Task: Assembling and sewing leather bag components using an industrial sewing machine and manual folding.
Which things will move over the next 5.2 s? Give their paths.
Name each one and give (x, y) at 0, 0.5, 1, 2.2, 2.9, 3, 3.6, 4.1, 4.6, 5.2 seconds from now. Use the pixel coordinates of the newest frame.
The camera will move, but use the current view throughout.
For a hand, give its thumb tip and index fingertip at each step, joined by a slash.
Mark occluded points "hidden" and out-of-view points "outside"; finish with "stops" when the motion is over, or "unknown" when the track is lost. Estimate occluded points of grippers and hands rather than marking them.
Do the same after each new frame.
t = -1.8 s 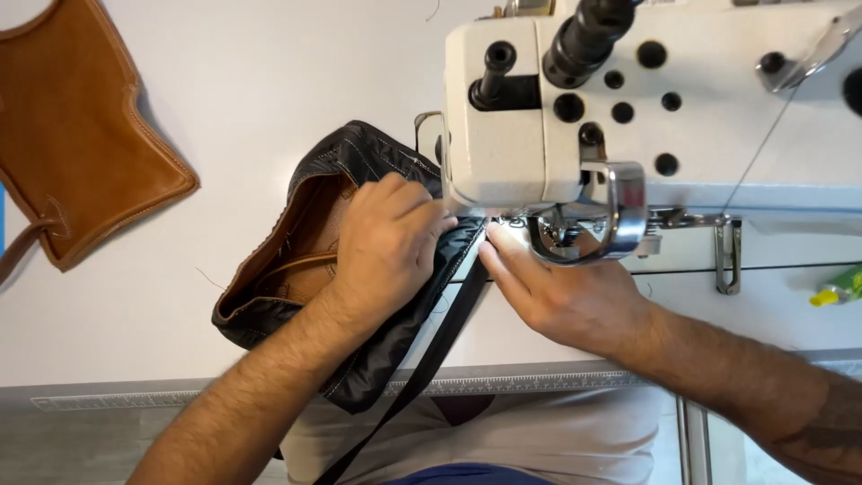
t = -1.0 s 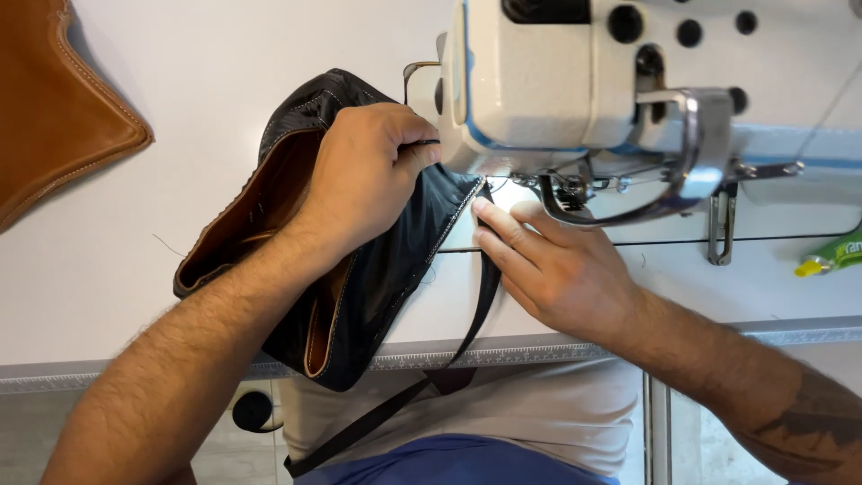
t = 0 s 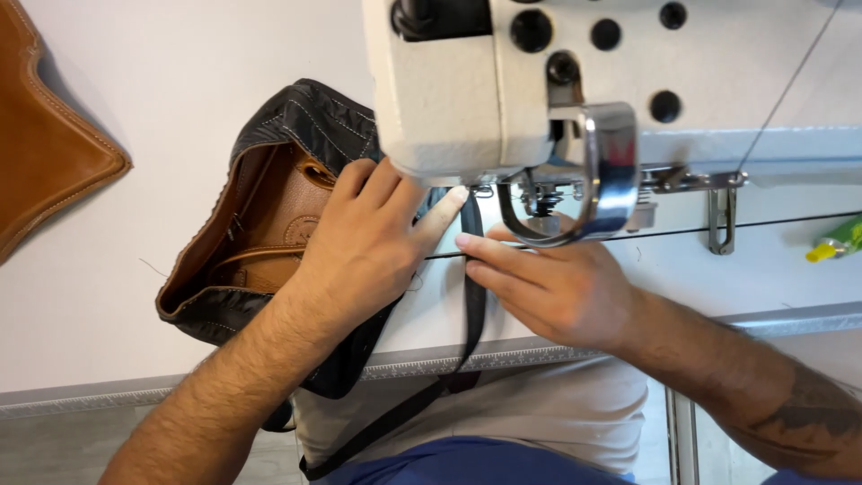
inside-out brown leather bag with black lining: (296, 237) (296, 244) (298, 235) (302, 236) (301, 238) (300, 237) (296, 236) (287, 238) (269, 206) (267, 197)
long black binding tape: (474, 317) (471, 314) (480, 309) (435, 319) (429, 317) (423, 317) (419, 321) (411, 330) (358, 328) (392, 322)
left hand: (424, 212)/(456, 192) (425, 210)/(439, 202) (432, 206)/(436, 206) (395, 173)/(414, 171) (446, 204)/(421, 175) (449, 204)/(422, 173) (441, 203)/(409, 229) (427, 217)/(445, 205) (404, 219)/(395, 223) (399, 229)/(421, 203)
right hand: (495, 276)/(478, 263) (490, 222)/(461, 209) (472, 218)/(475, 208) (483, 253)/(450, 226) (486, 244)/(462, 224) (494, 227)/(479, 199) (526, 197)/(502, 170) (526, 158)/(517, 140) (512, 185)/(514, 173) (481, 235)/(456, 194)

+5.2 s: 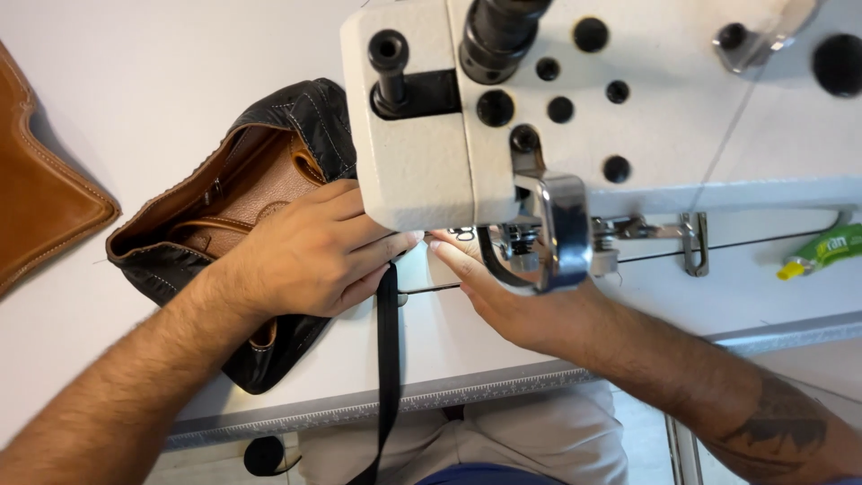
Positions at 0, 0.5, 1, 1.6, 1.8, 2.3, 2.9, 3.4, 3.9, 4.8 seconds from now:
inside-out brown leather bag with black lining: (263, 236) (261, 243) (263, 255) (276, 280) (280, 285) (302, 305) (304, 320) (335, 331) (361, 343) (357, 351)
long black binding tape: (388, 353) (384, 355) (379, 356) (381, 357) (382, 359) (412, 360) (412, 360) (440, 349) (462, 351) (472, 356)
left hand: (391, 261)/(411, 235) (406, 230)/(405, 164) (418, 229)/(383, 181) (420, 238)/(375, 201) (411, 233)/(375, 215) (389, 232)/(372, 239) (383, 238)/(384, 222) (381, 246)/(382, 252) (394, 251)/(397, 258) outside/(393, 474)
right hand: (471, 262)/(445, 225) (460, 287)/(430, 240) (445, 313)/(430, 244) (452, 305)/(436, 242) (450, 304)/(433, 242) (458, 305)/(437, 237) (452, 298)/(435, 239) (455, 302)/(438, 240) (461, 304)/(441, 242) (515, 437)/(506, 430)

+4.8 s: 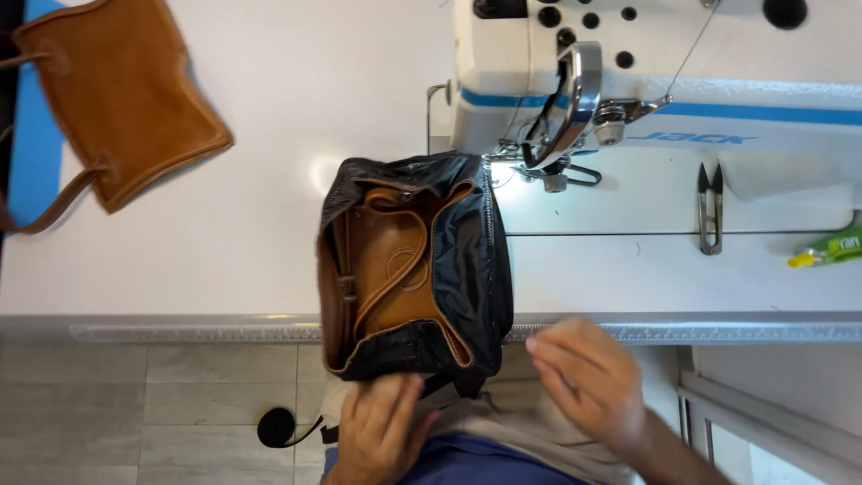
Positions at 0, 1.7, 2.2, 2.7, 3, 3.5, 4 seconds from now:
inside-out brown leather bag with black lining: (411, 267) (419, 283) (417, 279) (428, 276) (388, 300) (414, 277) (413, 269)
long black binding tape: (505, 283) hidden hidden hidden (481, 322) (506, 305) (503, 293)
left hand: (440, 421)/(422, 393) (468, 243)/(486, 236) (479, 247)/(483, 236) (481, 243)/(482, 236) (463, 268)/(461, 263) (478, 240)/(473, 233) (486, 244)/(475, 242)

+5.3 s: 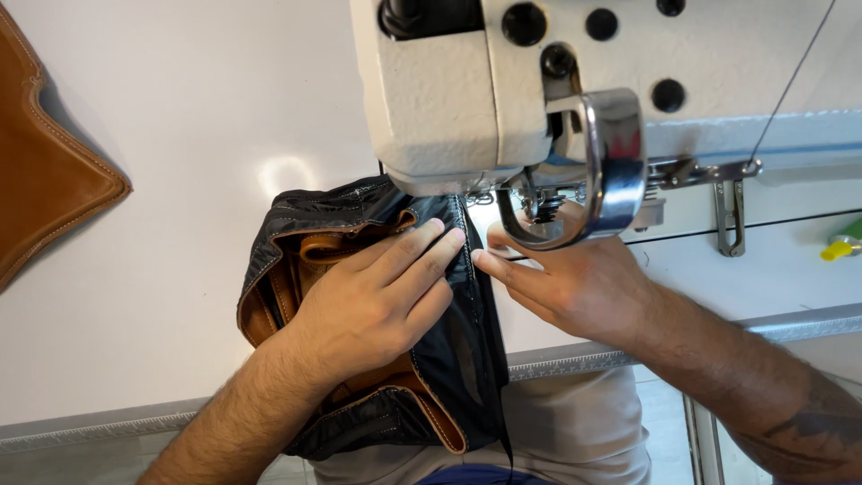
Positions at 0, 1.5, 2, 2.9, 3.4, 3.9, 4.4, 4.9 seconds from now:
inside-out brown leather bag with black lining: (373, 317) (371, 319) (369, 320) (378, 316) (381, 307) (379, 299) stops
long black binding tape: (493, 323) (496, 333) (492, 331) (501, 330) (510, 330) (505, 312) stops
left hand: (452, 276)/(439, 280) (432, 263)/(431, 266) (437, 263)/(441, 254) (432, 254)/(429, 258) (427, 244)/(436, 244) (465, 287)/(460, 272) (459, 292)/(450, 291) (452, 272)/(438, 283)
right hand: (505, 261)/(478, 257) (517, 268)/(468, 241) (507, 274)/(466, 242) (500, 258)/(465, 228) (509, 252)/(466, 221) (512, 243)/(498, 244) (485, 247)/(483, 248) (491, 255)/(485, 253)

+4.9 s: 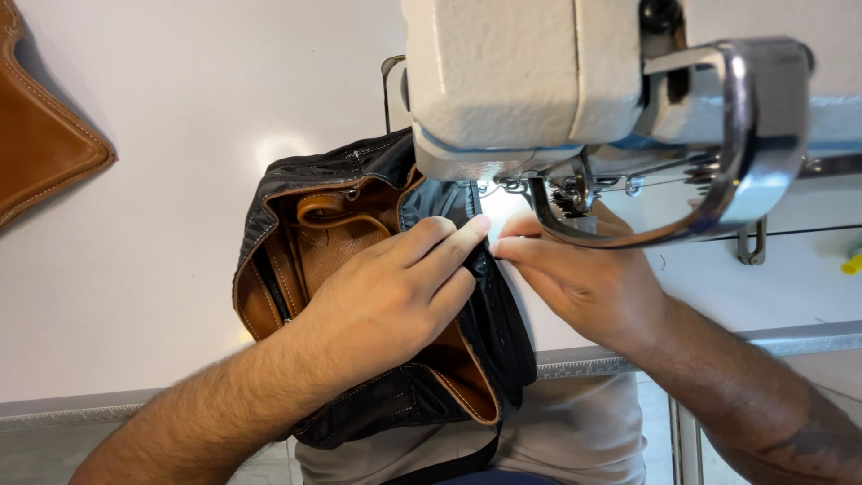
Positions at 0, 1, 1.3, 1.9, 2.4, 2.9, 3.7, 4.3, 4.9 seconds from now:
inside-out brown leather bag with black lining: (377, 290) (380, 292) (381, 291) (379, 285) (377, 275) stops
left hand: (460, 265)/(444, 276) (456, 269)/(442, 278) (454, 266)/(443, 274) (448, 254)/(437, 263) (450, 240)/(428, 257) (453, 247)/(435, 249) (463, 272)/(445, 275) (462, 268)/(437, 279) (453, 263)/(441, 275)
right hand: (502, 249)/(496, 247) (534, 241)/(477, 209) (523, 247)/(477, 206) (542, 235)/(485, 204) (544, 238)/(494, 232) (506, 258)/(504, 251) (493, 234)/(486, 235) (501, 239)/(497, 247) (502, 245)/(497, 245)

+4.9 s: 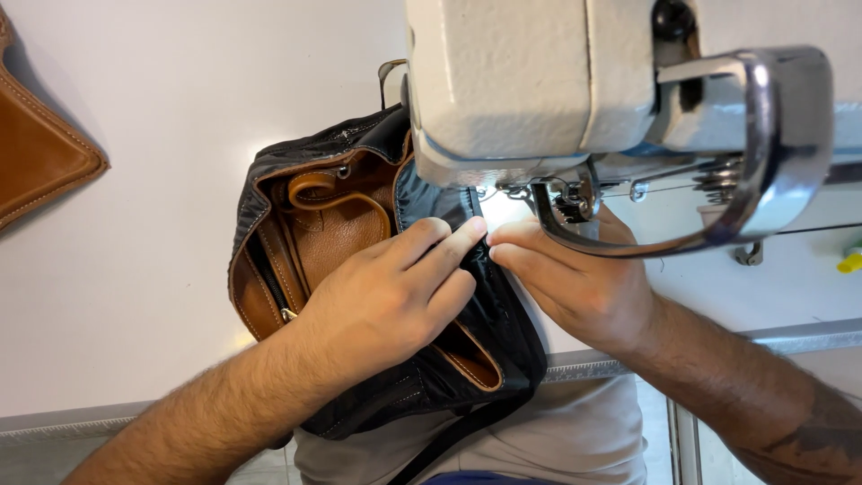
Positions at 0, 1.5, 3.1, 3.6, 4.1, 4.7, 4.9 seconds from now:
inside-out brown leather bag with black lining: (380, 276) (385, 272) (381, 246) (384, 242) (387, 241) (333, 270) (347, 260)
long black binding tape: (523, 310) (520, 326) hidden hidden hidden (483, 323) (499, 318)
left hand: (454, 267)/(442, 280) (292, 155)/(320, 113) (495, 379)/(491, 308) (467, 363)/(495, 326) (467, 373)/(482, 300) (449, 411)/(458, 300) (463, 406)/(474, 295)
right hand: (504, 248)/(499, 248) (505, 246)/(468, 221) (500, 229)/(468, 206) (504, 241)/(479, 222) unknown

